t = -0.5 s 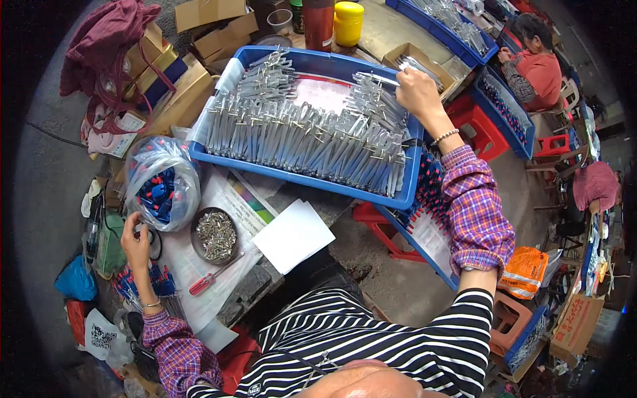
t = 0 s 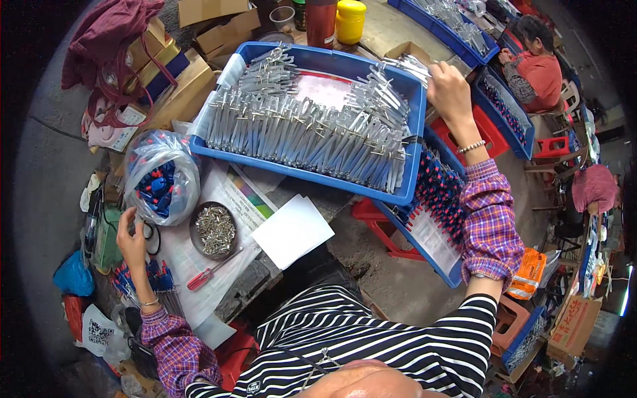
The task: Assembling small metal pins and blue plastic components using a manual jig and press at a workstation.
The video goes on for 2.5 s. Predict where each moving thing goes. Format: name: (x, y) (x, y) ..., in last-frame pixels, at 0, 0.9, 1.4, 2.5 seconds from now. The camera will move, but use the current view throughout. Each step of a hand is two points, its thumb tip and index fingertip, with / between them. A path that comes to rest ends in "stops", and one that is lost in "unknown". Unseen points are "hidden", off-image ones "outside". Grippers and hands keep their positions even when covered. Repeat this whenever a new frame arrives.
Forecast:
silver metal compass body with cross pin: (406, 68) (274, 245) (262, 256) (274, 255)
left hand: (137, 221)/(132, 209) (268, 258)/(265, 233) (257, 257)/(257, 245) (271, 267)/(266, 242)
right hand: (430, 78)/(432, 73) (299, 266)/(299, 261) (294, 260)/(287, 261) (291, 266)/(289, 258)

